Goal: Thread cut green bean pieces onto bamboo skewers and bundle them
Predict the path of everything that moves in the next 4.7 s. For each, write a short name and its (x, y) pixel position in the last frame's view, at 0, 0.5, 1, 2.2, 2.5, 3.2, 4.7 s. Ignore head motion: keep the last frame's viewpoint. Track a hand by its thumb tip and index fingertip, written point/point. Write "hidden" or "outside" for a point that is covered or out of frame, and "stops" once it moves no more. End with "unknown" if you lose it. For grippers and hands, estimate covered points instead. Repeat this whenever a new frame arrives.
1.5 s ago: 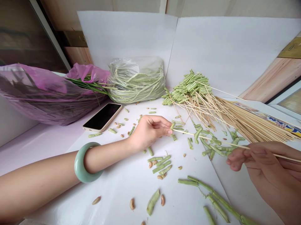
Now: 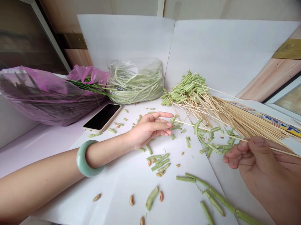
bamboo skewer: (233, 137) (231, 136) (231, 136) (224, 133) (211, 127) (188, 127) (191, 127)
cut green bean piece: (197, 126) (196, 126) (195, 127) (198, 127) hidden hidden (189, 126)
cut green bean piece: (173, 120) (172, 121) (172, 121) (163, 116) (159, 115) (157, 112) (160, 111)
left hand: (171, 126)/(173, 117) (175, 128)/(171, 115) (174, 128)/(170, 113) (163, 121)/(159, 109) (159, 117)/(153, 107) (160, 114)/(150, 106) (164, 116)/(160, 111)
right hand: (246, 134)/(237, 149) (245, 134)/(237, 149) (236, 134)/(239, 147) (246, 137)/(262, 128) unknown

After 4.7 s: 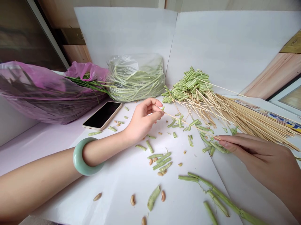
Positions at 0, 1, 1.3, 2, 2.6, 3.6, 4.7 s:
left hand: (166, 113)/(161, 109) (165, 109)/(162, 111) (164, 109)/(161, 110) (163, 113)/(161, 117) (163, 111)/(161, 114) (163, 110)/(160, 112) (163, 110)/(159, 111)

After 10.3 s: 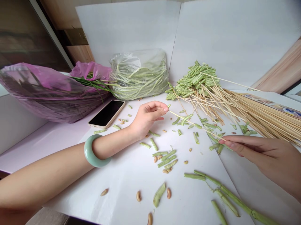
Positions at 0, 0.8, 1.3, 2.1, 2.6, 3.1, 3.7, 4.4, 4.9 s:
bamboo skewer: (199, 127) (202, 129) (205, 131) (211, 137) (212, 140) (209, 128) (218, 120) (217, 119) (216, 122)
cut green bean piece: (198, 126) (200, 128) (201, 129) hidden hidden (201, 124) (210, 115) (209, 115) (208, 116)
cut green bean piece: (168, 108) (171, 113) (172, 116) (177, 121) (179, 126) (182, 115) (195, 102) (193, 103) (191, 105)
cut green bean piece: (169, 155) (169, 155) (169, 155) (169, 155) (169, 155) (169, 155) (171, 154) (173, 153) (172, 127)
left hand: (170, 109)/(166, 109) (174, 115)/(167, 115) (178, 120)/(169, 119) (182, 128)/(170, 124) (187, 133)/(175, 128) (179, 118)/(174, 112) (179, 158)/(169, 152) (167, 154)/(169, 156) (166, 132)/(172, 130)
right hand: (229, 144)/(222, 140) (233, 145)/(231, 144) (231, 143)/(233, 145) unknown

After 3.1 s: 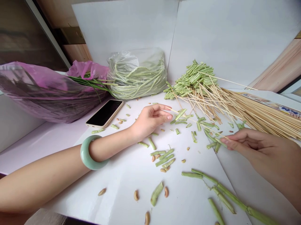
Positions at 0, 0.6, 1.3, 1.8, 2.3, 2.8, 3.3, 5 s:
bamboo skewer: (206, 127) (215, 119) (214, 118) (213, 121) (196, 123) (196, 124) (196, 126) (200, 130)
cut green bean piece: (199, 123) (208, 114) (207, 114) (205, 115) (197, 123) (196, 124) (195, 125) (196, 128)
cut green bean piece: (180, 114) (193, 101) (191, 102) (189, 104) (179, 115) (178, 116) (178, 117) (178, 121)
cut green bean piece: (166, 154) (168, 153) (171, 152) (169, 126) (161, 106) (162, 108) (162, 109) (165, 114)
left hand: (176, 117)/(172, 111) (176, 157)/(167, 151) (165, 153)/(167, 155) (164, 131)/(170, 129) (163, 111)/(161, 107) (162, 110)/(162, 109) (164, 111)/(163, 110) (168, 118)/(164, 117)
right hand: (226, 141)/(228, 144) (233, 137)/(233, 138) (232, 137)/(232, 139) (233, 137)/(230, 139) (224, 142)/(222, 142) (226, 143)/(223, 144) (226, 142)/(223, 144) (230, 144)/(225, 146)

